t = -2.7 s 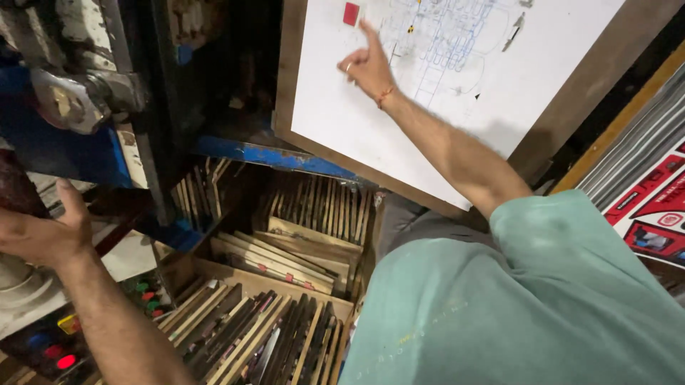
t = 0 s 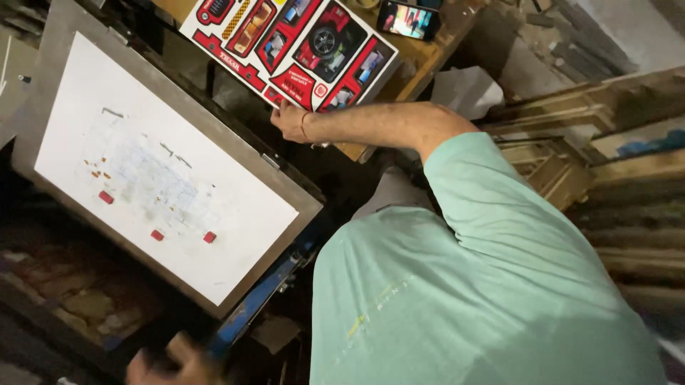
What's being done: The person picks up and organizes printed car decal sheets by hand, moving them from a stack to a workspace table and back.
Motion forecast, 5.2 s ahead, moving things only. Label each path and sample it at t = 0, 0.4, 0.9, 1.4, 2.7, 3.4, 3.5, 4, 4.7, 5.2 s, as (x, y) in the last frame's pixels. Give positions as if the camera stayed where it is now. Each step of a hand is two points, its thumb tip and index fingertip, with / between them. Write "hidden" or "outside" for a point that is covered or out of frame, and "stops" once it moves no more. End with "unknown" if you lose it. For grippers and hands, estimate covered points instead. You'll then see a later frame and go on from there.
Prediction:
red car decal sheet: (287, 45) (287, 45) (287, 45) (287, 45) (287, 45) (287, 45) (287, 45) (287, 45) (262, 60) (244, 57)
left hand: (192, 326)/(166, 333) (315, 222)/(296, 209) (316, 197)/(304, 191) (314, 184)/(303, 178) (389, 268)/(388, 251) (280, 237)/(284, 235) (283, 194)/(282, 193) (284, 156)/(283, 149) (290, 161)/(284, 163) (272, 147)/(254, 146)
right hand: (291, 130)/(285, 115) (294, 178)/(288, 176) (307, 196)/(301, 190) (294, 166)/(290, 164) (306, 213)/(297, 206) (306, 161)/(300, 162) (320, 129)/(325, 113) (319, 68)/(341, 60) (322, 128)/(322, 75) (328, 100)/(328, 62)

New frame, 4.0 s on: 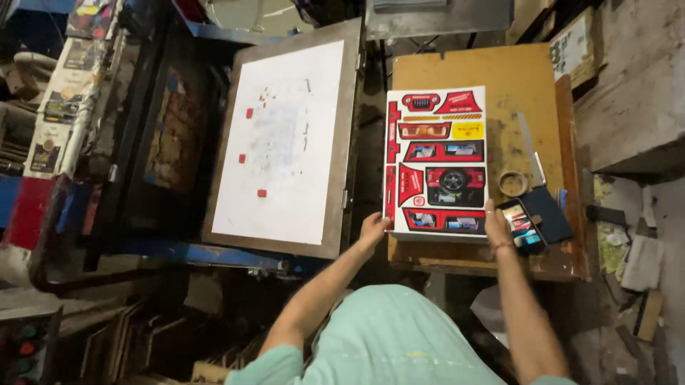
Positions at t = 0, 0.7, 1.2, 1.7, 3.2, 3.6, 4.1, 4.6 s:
red car decal sheet: (437, 160) (450, 166) (454, 157) (338, 137) (295, 181) (295, 181) (295, 181) hidden
red car decal sheet: hidden hidden hidden (482, 226) (482, 226) (482, 226) (468, 196) (478, 190)
left hand: (395, 219)/(395, 215) (400, 225)/(393, 222) (418, 209)/(405, 197) (300, 204)/(290, 204) unknown
right hand: (477, 201)/(484, 210) (450, 231)/(483, 207) (473, 222)/(491, 205) (376, 205)/(379, 187) (362, 306)/(364, 281) (437, 257)/(464, 231) (444, 242)/(481, 224) (445, 240)/(477, 218)

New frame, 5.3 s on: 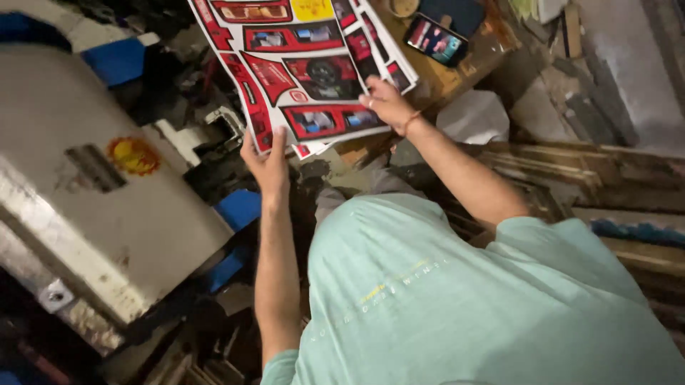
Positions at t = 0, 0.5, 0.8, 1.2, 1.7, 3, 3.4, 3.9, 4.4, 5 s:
red car decal sheet: (294, 48) (118, 155) (118, 129) (7, 176) (7, 176) (7, 176) (7, 176) hidden hidden hidden
red car decal sheet: (369, 53) (369, 53) (369, 53) (369, 53) (318, 47) (135, 179) (153, 162) (1, 210) hidden hidden
red car decal sheet: hidden hidden hidden hidden hidden (329, 52) (329, 52) (329, 52) (319, 40) (296, 76)
left hand: (274, 127)/(264, 118) (174, 201)/(163, 199) (178, 173)/(175, 178) (149, 226)/(137, 227) (309, 156)/(302, 152) (183, 238)/(176, 239) (192, 217)/(192, 221) (218, 209)/(206, 198) (295, 149)/(283, 143) (269, 150)/(243, 131)
right hand: (359, 101)/(360, 82) (241, 144)/(232, 121) (226, 116)/(219, 100) (202, 165)/(201, 161) (361, 135)/(375, 94) (229, 174)/(221, 158) (231, 151)/(229, 144) (295, 160)/(299, 139) (356, 143)/(366, 104) (355, 112)/(345, 97)

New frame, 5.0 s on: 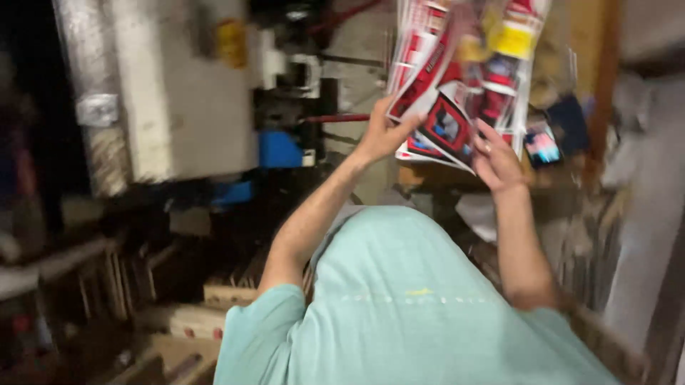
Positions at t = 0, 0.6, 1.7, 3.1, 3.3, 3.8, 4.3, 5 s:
red car decal sheet: (466, 75) (268, 23) hidden hidden hidden hidden hidden hidden
red car decal sheet: hidden (472, 61) (465, 78) (233, 50) (240, 59) (161, 31) hidden hidden
red car decal sheet: hidden hidden hidden (452, 96) (452, 96) (452, 96) (433, 91) (410, 122)
left hand: (415, 111)/(407, 82) (233, 92)/(226, 94) (377, 144)/(372, 138) (215, 112)/(211, 114) (227, 110)/(221, 111) (249, 130)/(242, 115) (354, 145)/(350, 135) (383, 144)/(380, 114)
right hand: (479, 136)/(474, 121) (317, 76)/(321, 59) (431, 172)/(459, 147) (298, 91)/(302, 75) (297, 95)/(300, 81) (312, 158)/(320, 156) (400, 180)/(424, 153) (439, 165)/(435, 151)

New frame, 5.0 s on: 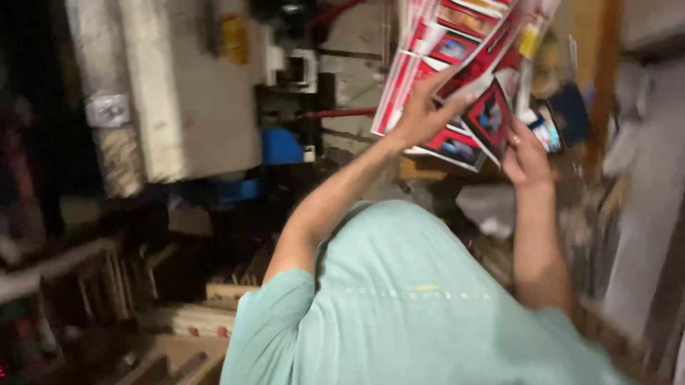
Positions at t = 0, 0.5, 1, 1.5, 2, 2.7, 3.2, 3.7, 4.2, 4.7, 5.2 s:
red car decal sheet: (487, 75) (277, 21) outside hidden hidden (140, 64) hidden hidden hidden hidden hidden
red car decal sheet: hidden (484, 51) (484, 51) (484, 51) (494, 40) (357, 53) (244, 33) (161, 22) stops
red car decal sheet: hidden hidden hidden hidden hidden (461, 67) (461, 67) (461, 67) (467, 57) (441, 65) (244, 37)
left hand: (463, 97)/(461, 63) (250, 89)/(242, 85) (248, 76)/(245, 79) (366, 101)/(361, 88) (394, 99)/(389, 84) (312, 96)/(304, 76) (231, 89)/(223, 92) (214, 100)/(201, 88) (372, 108)/(368, 101) (392, 88)/(391, 77) (209, 94)/(207, 85)
right hand: (505, 128)/(499, 113) (333, 72)/(339, 54) (328, 49)/(326, 40) (413, 122)/(419, 110) (437, 143)/(459, 116) (407, 115)/(413, 78) (305, 68)/(308, 51) (290, 115)/(296, 115) (424, 141)/(451, 117) (442, 134)/(449, 117) (325, 98)/(328, 68)

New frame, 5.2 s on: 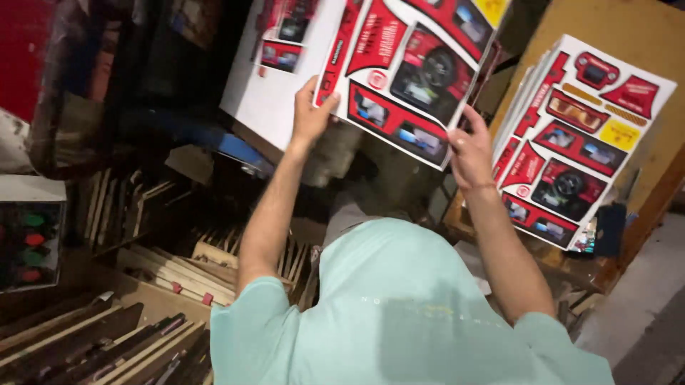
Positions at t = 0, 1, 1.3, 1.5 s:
red car decal sheet: (415, 53) outside hidden hidden
left hand: (340, 92)/(340, 82) (375, 117)/(370, 97) (453, 182)/(450, 171) (451, 174)/(446, 168)
right hand: (450, 133)/(460, 106) (441, 158)/(451, 152) (506, 194)/(549, 186) (495, 201)/(533, 189)

